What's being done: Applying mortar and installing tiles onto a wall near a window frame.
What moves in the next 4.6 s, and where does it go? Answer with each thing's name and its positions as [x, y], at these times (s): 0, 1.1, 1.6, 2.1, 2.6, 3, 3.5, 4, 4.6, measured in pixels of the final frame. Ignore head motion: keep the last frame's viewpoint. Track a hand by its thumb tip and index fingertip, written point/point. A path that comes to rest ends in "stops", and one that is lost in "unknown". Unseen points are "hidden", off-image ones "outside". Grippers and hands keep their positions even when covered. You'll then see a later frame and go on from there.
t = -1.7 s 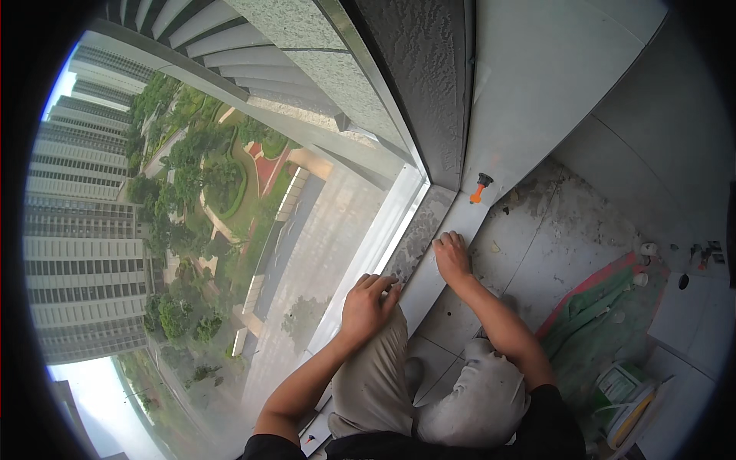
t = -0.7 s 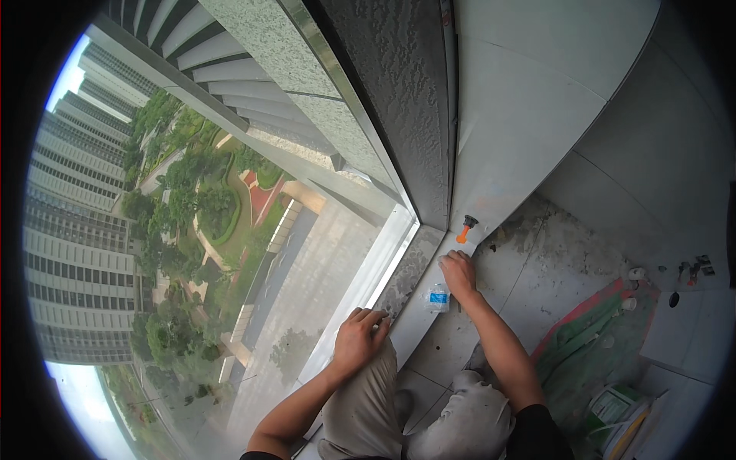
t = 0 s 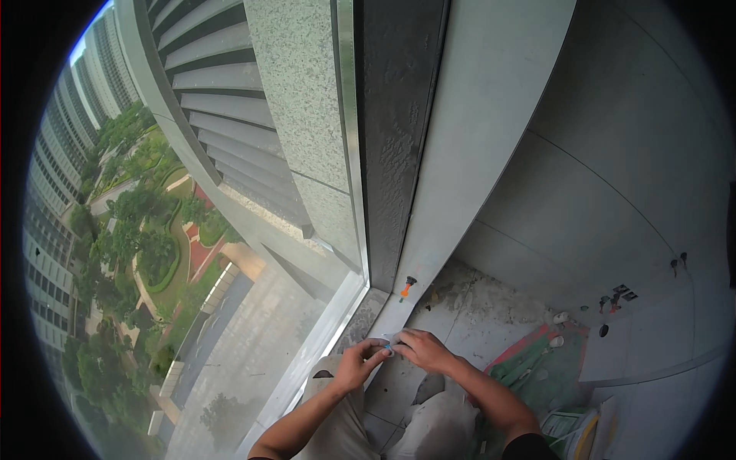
small white cross tile spacer: hidden hidden [468, 229] [466, 209] [473, 207] [469, 201] [471, 201] [471, 201] hidden
left hand: [386, 353]/[382, 344] [409, 187]/[426, 184] [408, 187]/[424, 182] [409, 192]/[425, 183] [412, 193]/[427, 184] [413, 192]/[429, 184] [410, 191]/[428, 186] [410, 197]/[425, 184] [409, 200]/[427, 187]
right hand: [396, 347]/[400, 341] [452, 275]/[448, 278] [468, 235]/[468, 241] [463, 213]/[469, 218] [469, 209]/[475, 215] [466, 206]/[473, 208] [456, 233]/[464, 228] [441, 200]/[449, 200] [438, 194]/[446, 206]

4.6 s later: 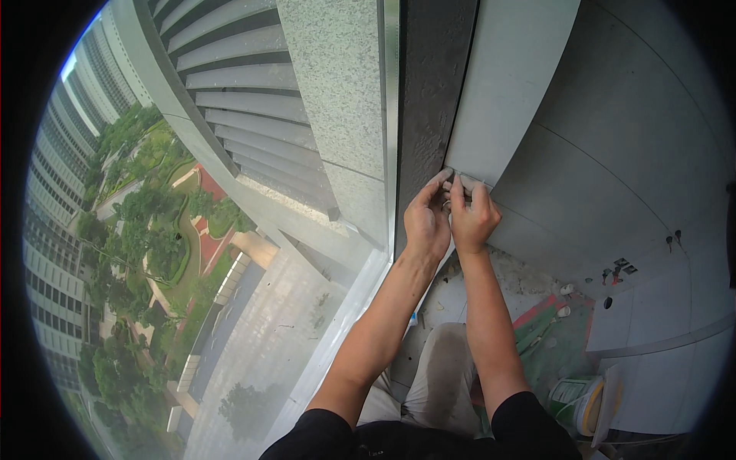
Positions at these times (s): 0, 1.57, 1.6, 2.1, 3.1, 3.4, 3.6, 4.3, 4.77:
red rubber mallet: hidden [471, 399] [472, 398] [507, 339] [503, 72] [500, 62] [504, 58] [512, 85] [508, 19]
left hand: [432, 183]/[446, 172] [387, 295]/[389, 292] [395, 293]/[396, 290] [509, 147]/[504, 103] [530, 130]/[504, 96] [532, 129]/[499, 90] [532, 129]/[498, 90] [516, 117]/[512, 99] [511, 107]/[486, 61]
right hand: [456, 178]/[464, 188] [465, 390]/[467, 396] [471, 379]/[474, 384] [500, 362]/[508, 351] [548, 138]/[542, 97] [542, 125]/[535, 86] [543, 124]/[537, 86] [542, 165]/[552, 121] [535, 114]/[547, 61]

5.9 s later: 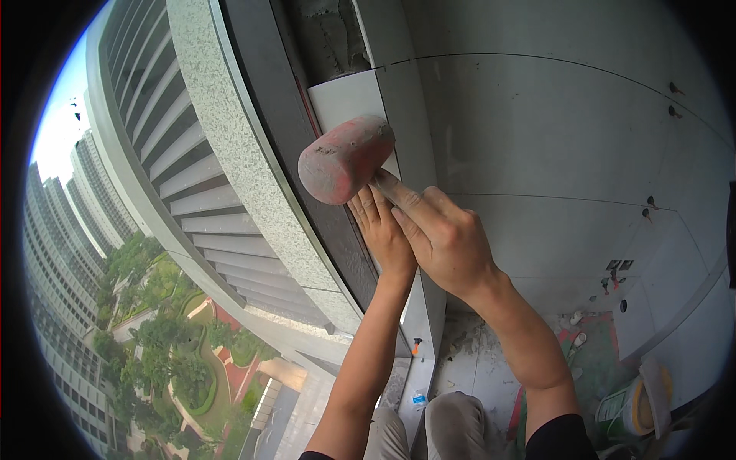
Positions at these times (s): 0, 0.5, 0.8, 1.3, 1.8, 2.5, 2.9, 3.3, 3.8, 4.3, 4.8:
red rubber mallet: [346, 161] [487, 221] [476, 256] [412, 283] [436, 311] [519, 413] [515, 413] [514, 419] [515, 420] [464, 394] [464, 394]
left hand: [400, 205]/[371, 177] [407, 157]/[381, 117] [403, 151]/[385, 109] [408, 153]/[391, 105] [414, 166]/[386, 118] [420, 296]/[379, 287] [420, 294]/[375, 287] [423, 311]/[384, 305] [421, 309]/[384, 304] stops
right hand: [402, 213]/[386, 175] [487, 279]/[491, 250] [487, 299]/[489, 277] [441, 315]/[439, 296] [510, 333]/[511, 323] [515, 447]/[521, 450] [510, 449]/[516, 454] [507, 455]/[512, 459] [505, 455]/[511, 456] [499, 391]/[502, 391] [433, 335]/[439, 322]

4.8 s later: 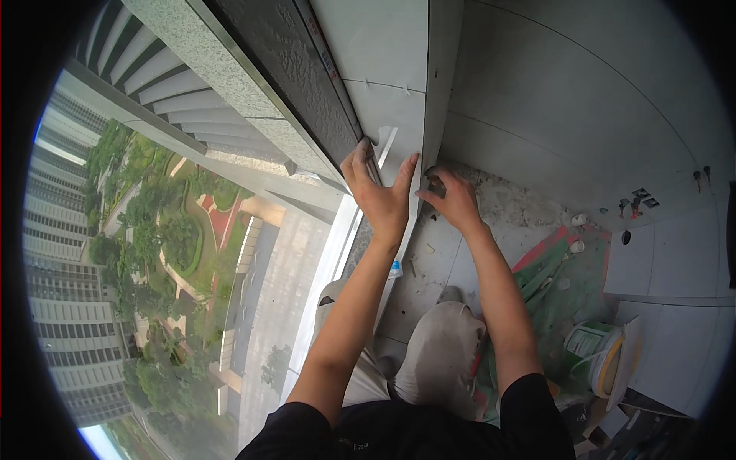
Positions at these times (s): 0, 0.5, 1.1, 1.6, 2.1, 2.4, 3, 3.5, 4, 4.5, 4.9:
red rubber mallet: [477, 362] [477, 362] [477, 362] hidden hidden hidden hidden hidden hidden hidden [493, 326]
left hand: [414, 159]/[365, 142] [383, 156]/[368, 140] [371, 162]/[371, 140] [370, 167]/[373, 141] [387, 169]/[375, 139] [383, 109]/[353, 65] outside unknown
right hand: [422, 191]/[431, 175] [424, 186]/[430, 173] [423, 184]/[431, 171] [424, 185]/[432, 171] [424, 185]/[432, 173] [433, 200]/[441, 190] [435, 234]/[444, 230] [431, 239]/[441, 237] [428, 239]/[437, 236] [500, 300]/[504, 301] [480, 323]/[494, 324]

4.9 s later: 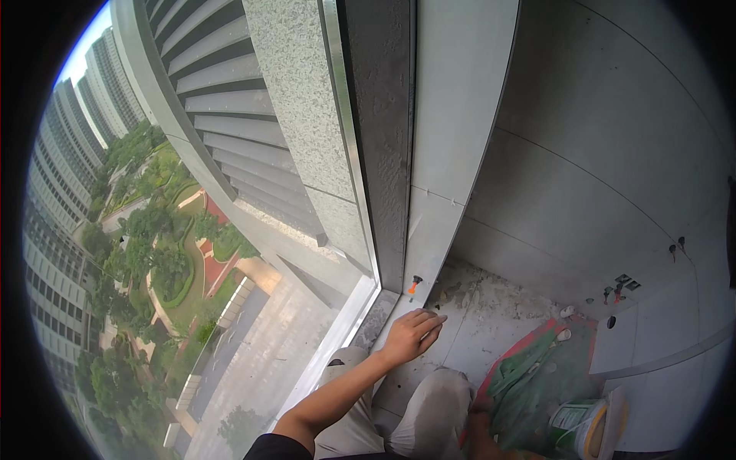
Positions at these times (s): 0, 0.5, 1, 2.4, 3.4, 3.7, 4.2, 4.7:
red rubber mallet: [482, 405] [482, 382] [594, 158] [544, 84] [484, 401] stops
left hand: [439, 328]/[443, 318] [437, 213]/[439, 184] [491, 119]/[451, 66] [488, 117]/[461, 64] [408, 305]/[401, 299] [407, 303]/[401, 304] stops
right hand: [469, 405]/[481, 407] [479, 384]/[482, 389] [518, 212]/[520, 193] [522, 156]/[520, 144] [477, 405]/[484, 406] stops

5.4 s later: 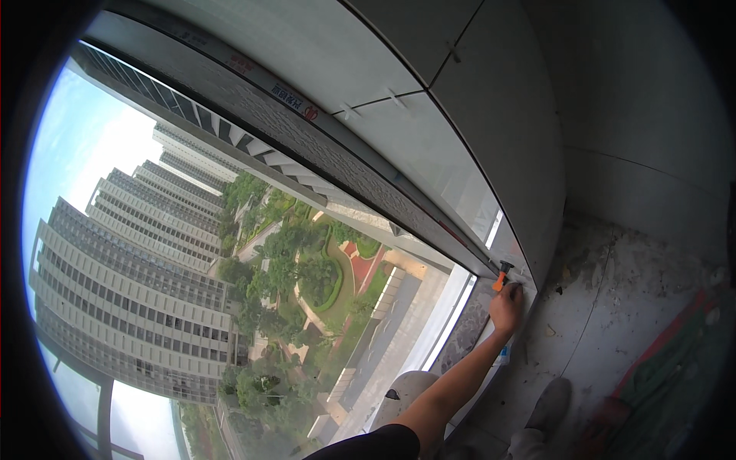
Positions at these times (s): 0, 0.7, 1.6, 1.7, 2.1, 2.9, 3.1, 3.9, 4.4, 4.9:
right hand: [599, 420]/[604, 424] [598, 421]/[606, 425] [602, 389]/[609, 388] [602, 388]/[609, 387] [600, 387]/[605, 387] [627, 365]/[630, 365] unknown

